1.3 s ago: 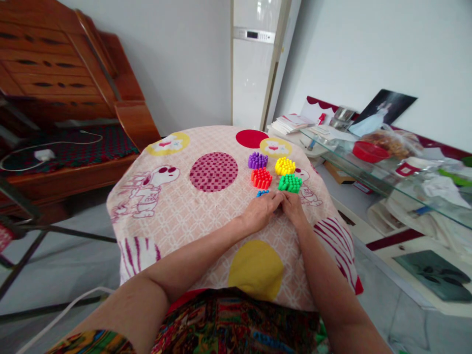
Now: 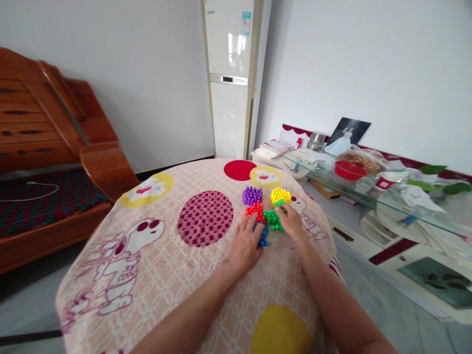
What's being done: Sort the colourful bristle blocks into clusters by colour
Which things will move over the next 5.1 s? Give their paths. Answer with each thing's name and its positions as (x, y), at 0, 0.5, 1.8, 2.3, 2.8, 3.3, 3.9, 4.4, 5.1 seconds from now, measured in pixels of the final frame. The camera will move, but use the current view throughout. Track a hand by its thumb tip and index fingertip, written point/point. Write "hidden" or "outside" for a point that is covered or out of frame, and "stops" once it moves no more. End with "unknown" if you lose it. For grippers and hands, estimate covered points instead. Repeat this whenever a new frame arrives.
bunch of blue blocks: (262, 234) (208, 213) hidden hidden hidden hidden hidden hidden hidden
bunch of red blocks: (255, 210) (221, 210) hidden hidden hidden hidden hidden hidden hidden
bunch of green blocks: (274, 219) (210, 248) (210, 248) (210, 248) hidden hidden hidden hidden hidden
bunch of purple blocks: (252, 196) (252, 196) (237, 194) hidden hidden hidden hidden hidden hidden
red block: hidden hidden (112, 313) (112, 313) (127, 304) (140, 295) (183, 204) (195, 190) hidden
left hand: (259, 245)/(264, 229) (202, 199)/(206, 197) (201, 199)/(209, 198) (192, 202)/(197, 198) (157, 218)/(156, 208) (155, 278)/(157, 263) (190, 206)/(190, 198) (197, 191)/(198, 199) (225, 198)/(231, 191)
right hand: (278, 207)/(277, 208) (226, 215)/(221, 205) (250, 184)/(254, 182) (220, 204)/(214, 207) (275, 211)/(275, 216) (260, 220)/(261, 228) (271, 197)/(271, 191) (240, 200)/(237, 200) (248, 199)/(245, 201)

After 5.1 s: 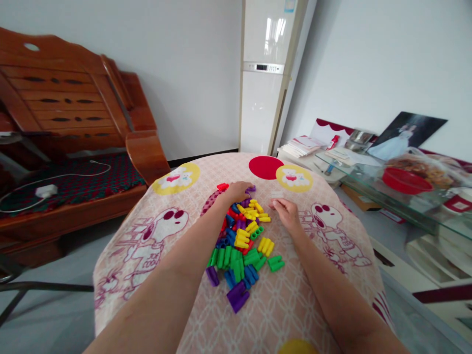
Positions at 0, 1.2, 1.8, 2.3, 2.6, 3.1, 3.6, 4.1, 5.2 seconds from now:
yellow block: hidden hidden (243, 210) (284, 188) (299, 199) (298, 197) (312, 193) (308, 193) hidden
left hand: (248, 196)/(255, 189) (226, 188)/(231, 186) stops
right hand: (274, 201)/(269, 202) (261, 196)/(258, 195) (244, 219)/(241, 210) (286, 188)/(285, 192) (299, 191)/(303, 200) (300, 198)/(297, 195) (315, 194)/(315, 195) (254, 206)/(253, 210) (300, 197)/(300, 200)

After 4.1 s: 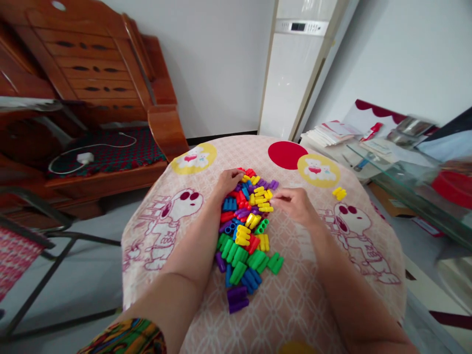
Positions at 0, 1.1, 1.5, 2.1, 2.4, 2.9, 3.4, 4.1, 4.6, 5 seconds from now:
yellow block: hidden (312, 194) (314, 199) (334, 190) (333, 192) hidden hidden hidden hidden hidden
yellow block: hidden hidden hidden hidden hidden hidden hidden hidden (258, 203) (269, 196)
right hand: (272, 199)/(269, 202) (323, 194)/(322, 197) (319, 196)/(318, 199) (337, 192)/(336, 194) (334, 192)/(336, 195) (329, 185)/(331, 189) (242, 247)/(235, 232) (267, 201)/(260, 195) (260, 207)/(253, 201) (271, 202)/(269, 196)

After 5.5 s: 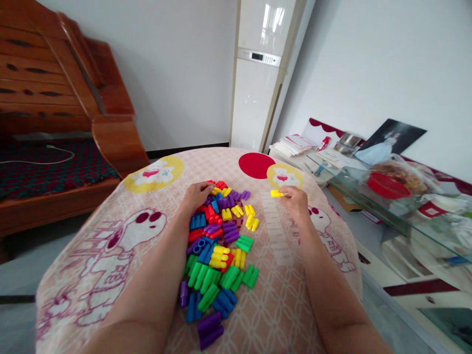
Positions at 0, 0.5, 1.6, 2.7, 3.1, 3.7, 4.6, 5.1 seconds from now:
yellow block: (277, 194) (282, 200) (296, 197) hidden hidden hidden hidden hidden
yellow block: hidden hidden hidden (234, 199) (244, 206) (316, 189) (306, 202) hidden
left hand: (212, 187)/(215, 188) (212, 187)/(214, 188) (212, 187)/(215, 188) (236, 190)/(240, 191) (249, 198)/(245, 205) (226, 186)/(226, 187) (221, 187)/(225, 188) (228, 197)/(231, 190)
right hand: (280, 198)/(276, 193) (291, 198)/(283, 195) (301, 199)/(299, 200) (248, 208)/(245, 197) (241, 210)/(241, 206) (319, 188)/(318, 191) (315, 195)/(309, 200) (307, 186)/(304, 184)

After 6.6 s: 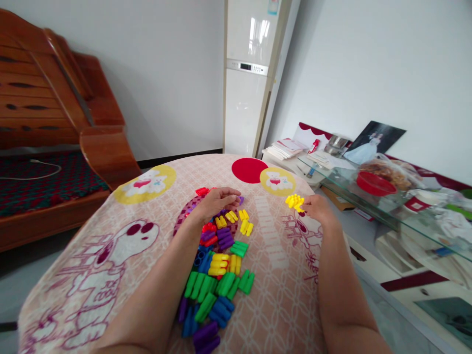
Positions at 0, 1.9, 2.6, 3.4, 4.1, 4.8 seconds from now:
yellow block: (243, 215) (243, 215) (243, 215) (251, 218) (287, 199) hidden
left hand: (240, 198)/(240, 196) (234, 210)/(236, 209) (224, 221)/(229, 217) (234, 220)/(237, 219) (234, 221)/(236, 219) (240, 215)/(239, 213)

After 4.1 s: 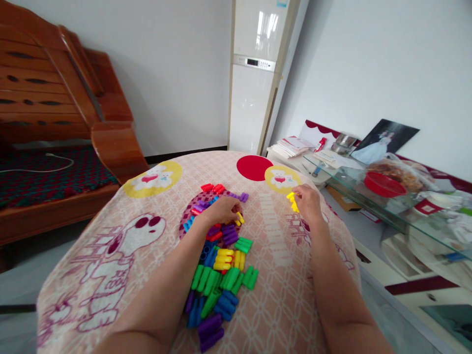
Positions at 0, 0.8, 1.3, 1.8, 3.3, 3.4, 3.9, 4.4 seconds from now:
yellow block: (239, 218) (245, 213) (250, 208) (292, 202) hidden hidden hidden hidden
yellow block: (226, 218) (226, 218) (226, 218) (226, 218) (252, 199) (254, 199) (293, 188) hidden
left hand: (238, 218)/(241, 216) (244, 212)/(244, 210) (248, 206)/(245, 205) (240, 200)/(240, 199) (250, 201)/(246, 200) (248, 200)/(245, 200) (228, 186)/(227, 186) (225, 185)/(225, 185)
right hand: (296, 196)/(290, 194) (274, 197)/(268, 197) (251, 208)/(250, 204) (296, 199)/(293, 197) (255, 199)/(255, 198) (261, 197)/(260, 196) (298, 183)/(296, 183) unknown

